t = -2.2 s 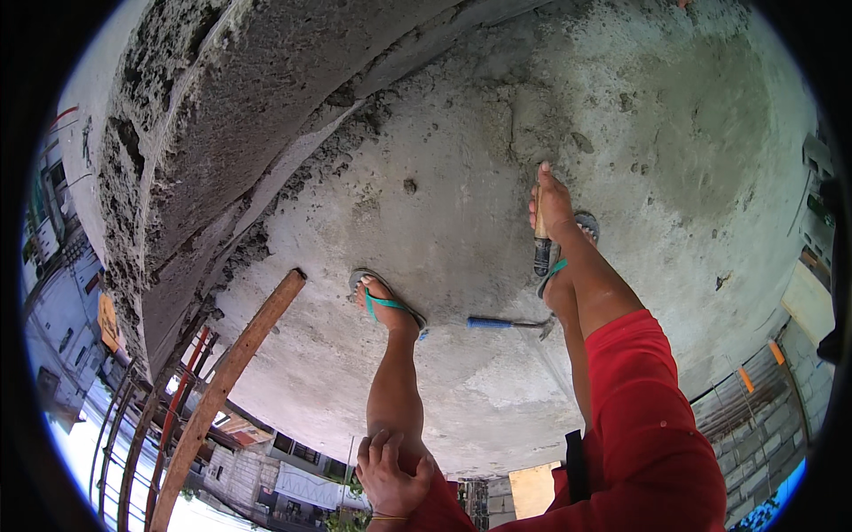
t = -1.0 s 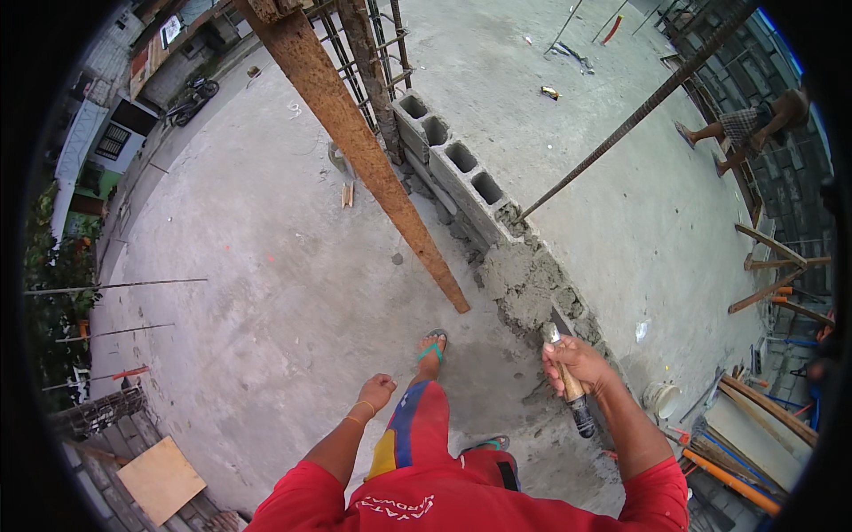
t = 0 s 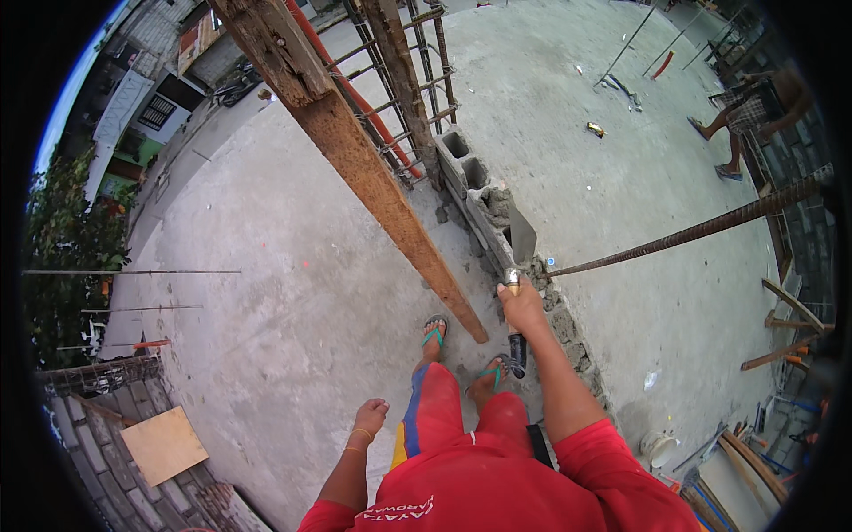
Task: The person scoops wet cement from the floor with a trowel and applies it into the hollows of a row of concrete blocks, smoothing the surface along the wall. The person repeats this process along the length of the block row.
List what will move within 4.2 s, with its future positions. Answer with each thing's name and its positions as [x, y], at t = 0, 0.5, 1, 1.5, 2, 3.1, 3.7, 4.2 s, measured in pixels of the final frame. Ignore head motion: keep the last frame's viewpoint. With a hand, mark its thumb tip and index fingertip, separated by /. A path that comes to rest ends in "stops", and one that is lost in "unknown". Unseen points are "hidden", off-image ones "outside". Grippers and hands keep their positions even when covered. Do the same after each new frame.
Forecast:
wooden-handled masonry trowel: [514, 279] [517, 241] [506, 237] [501, 225] [476, 242] [498, 295] [519, 453] [507, 412]
left hand: [385, 405]/[384, 403] [352, 355]/[353, 357] [339, 324]/[341, 325] [336, 321]/[338, 323] [331, 321]/[332, 321] [361, 313]/[359, 307] [410, 383]/[411, 363] [400, 404]/[406, 381]
right hand: [501, 284]/[508, 286] [510, 254]/[515, 254] [502, 249]/[505, 252] [500, 247]/[507, 248] [478, 238]/[471, 256] [506, 288]/[488, 303] [515, 444]/[510, 446] [517, 414]/[516, 413]

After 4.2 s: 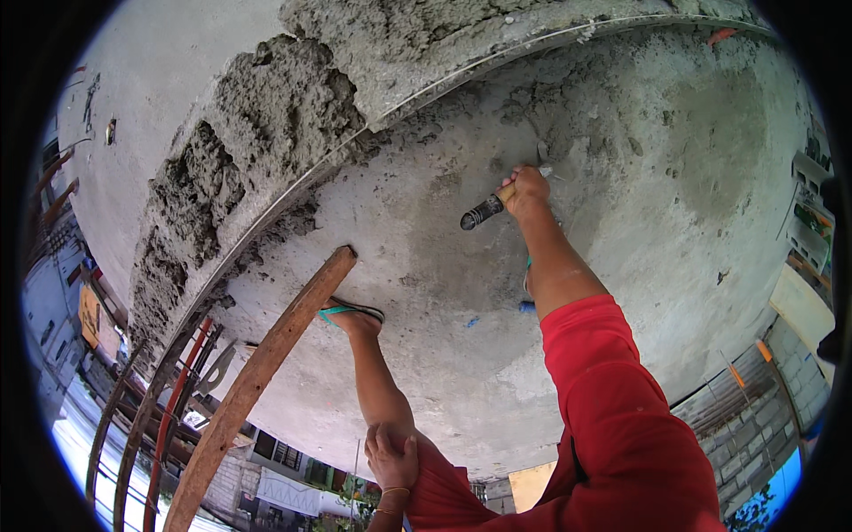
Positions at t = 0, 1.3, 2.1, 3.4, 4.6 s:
wooden-handled masonry trowel: [507, 193] [208, 470] [151, 391] [272, 409] [190, 462]
left hand: [412, 442]/[382, 426] [337, 442]/[335, 427] [328, 485]/[334, 476] [359, 511]/[365, 504] [361, 496]/[368, 486]
right hand: [516, 171]/[514, 173] [233, 495]/[233, 480] [168, 409]/[152, 388] [286, 424]/[300, 415] [209, 486]/[202, 464]

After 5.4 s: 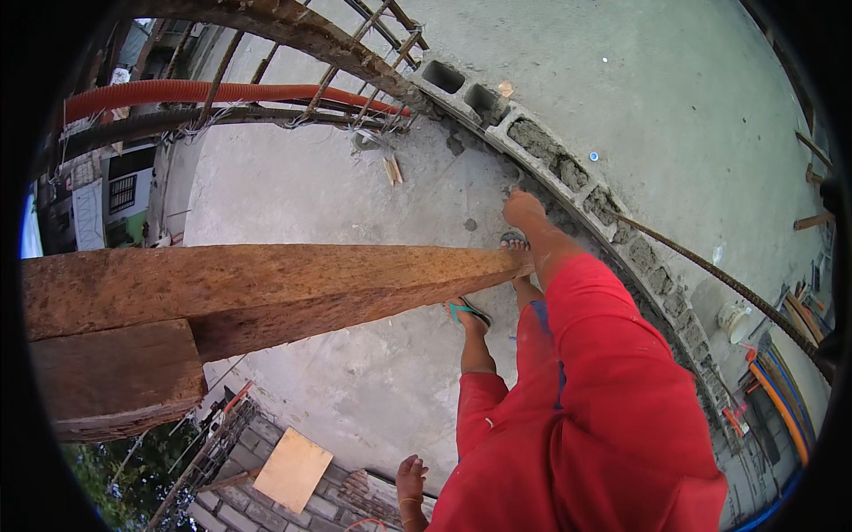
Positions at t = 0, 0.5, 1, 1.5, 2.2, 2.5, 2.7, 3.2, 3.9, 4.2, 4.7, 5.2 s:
wooden-handled masonry trowel: [513, 188] [556, 233] [585, 262] [606, 277] [629, 300] [641, 318] [668, 351] [683, 372] [692, 389] [683, 404] [697, 382] [722, 300]
left hand: [418, 460]/[416, 456] [399, 446]/[398, 441] [413, 441]/[412, 436] [428, 436]/[426, 431] [447, 446]/[445, 440] [449, 450]/[446, 444] [478, 452]/[474, 445] [518, 456]/[511, 450] [528, 453]/[519, 447] [525, 450]/[516, 445] [490, 449]/[484, 444] [489, 445]/[481, 438]
right hand: [516, 205]/[517, 192] [554, 254]/[558, 232] [580, 273]/[582, 258] [606, 291]/[604, 281] [634, 317]/[635, 308] [645, 338]/[645, 332] [667, 358]/[666, 354] [679, 382]/[678, 375] [692, 399]/[692, 395] [681, 412]/[684, 407] [692, 401]/[693, 397] [721, 318]/[718, 316]

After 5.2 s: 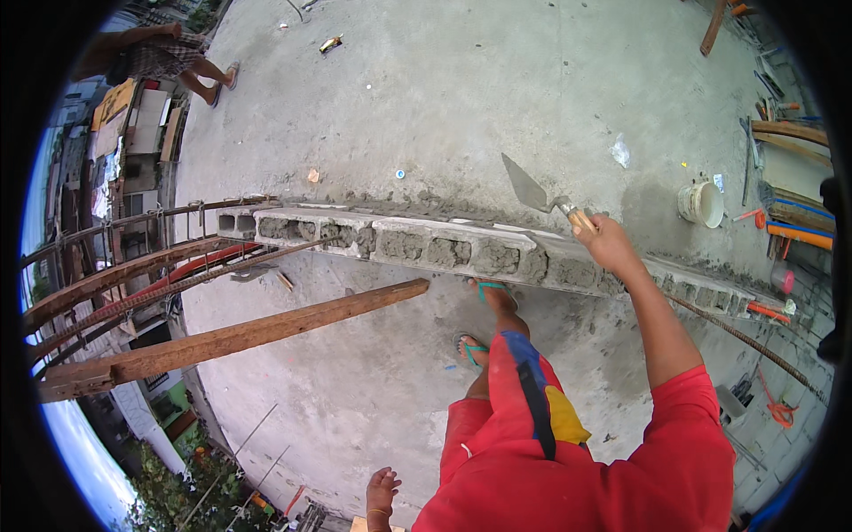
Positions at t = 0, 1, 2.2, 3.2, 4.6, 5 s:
wooden-handled masonry trowel: [566, 207] [492, 211] [618, 239] [364, 201] [492, 218] [645, 411]
left hand: [388, 473]/[388, 468] [419, 490]/[420, 488] [387, 454]/[387, 452] [427, 483]/[428, 481] [412, 455]/[412, 449] [394, 421]/[393, 414]
right hand: [578, 228]/[584, 227] [499, 203]/[503, 205] [626, 228]/[640, 233] [385, 190]/[387, 190] [520, 236]/[521, 243] [644, 419]/[640, 430]

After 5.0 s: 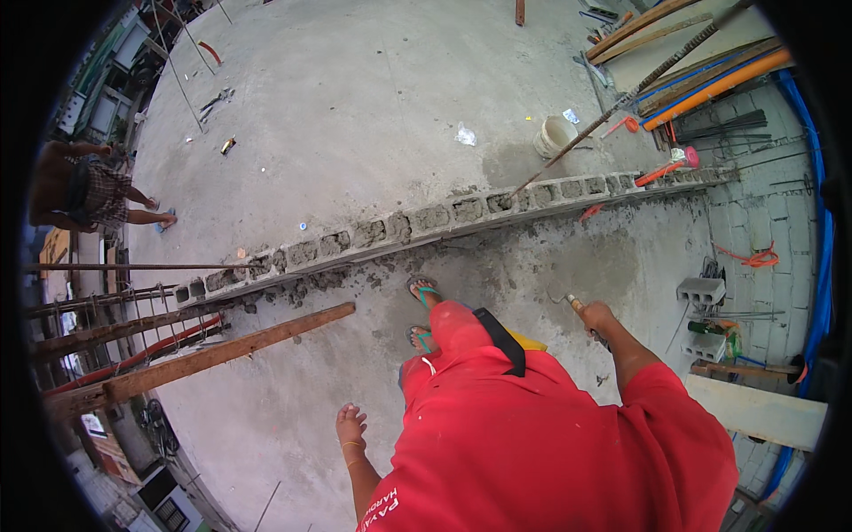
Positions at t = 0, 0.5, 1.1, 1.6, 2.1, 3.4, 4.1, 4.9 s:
wooden-handled masonry trowel: [572, 301] [619, 297] [655, 277] [627, 169] [490, 176] [546, 176] [613, 167] [648, 173]
left hand: [352, 408]/[351, 405] [414, 404]/[410, 402] [484, 360]/[476, 360] [521, 353]/[512, 355] [612, 380]/[606, 386] [596, 351]/[589, 356] [592, 352]/[584, 356] [564, 385]/[557, 387]
right hand: [576, 308]/[581, 321] [626, 305]/[622, 315] [658, 284]/[659, 293] [638, 174]/[633, 174] [503, 171]/[505, 176] [561, 169]/[566, 172] [615, 162]/[615, 163] [655, 193]/[654, 192]

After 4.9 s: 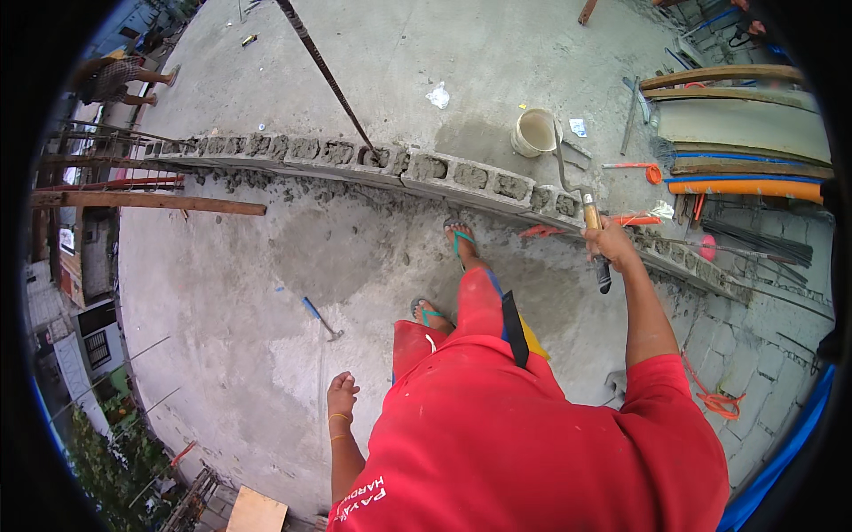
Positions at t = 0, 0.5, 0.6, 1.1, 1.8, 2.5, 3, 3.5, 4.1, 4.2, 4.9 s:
wooden-handled masonry trowel: [587, 201] [574, 376] [578, 370] [582, 337] [585, 347] [587, 355] [592, 331] [596, 307] [462, 231] [456, 225] [433, 203]
left hand: [351, 377]/[349, 374] [353, 397]/[354, 394] [355, 390]/[356, 386] [394, 402]/[394, 398] [421, 398]/[417, 393] [388, 391]/[387, 388] [391, 314]/[389, 312] [406, 327]/[402, 325] [433, 303]/[430, 297] [437, 301]/[435, 295] [442, 282]/[443, 277]
right hand: [582, 230]/[586, 230] [564, 387]/[567, 388] [570, 376]/[573, 379] [579, 357]/[581, 356] [590, 379]/[593, 374] [581, 366]/[586, 368] [583, 370]/[588, 371] [592, 326]/[596, 319] [468, 247]/[481, 236] [462, 241]/[474, 230] [441, 215]/[444, 206]

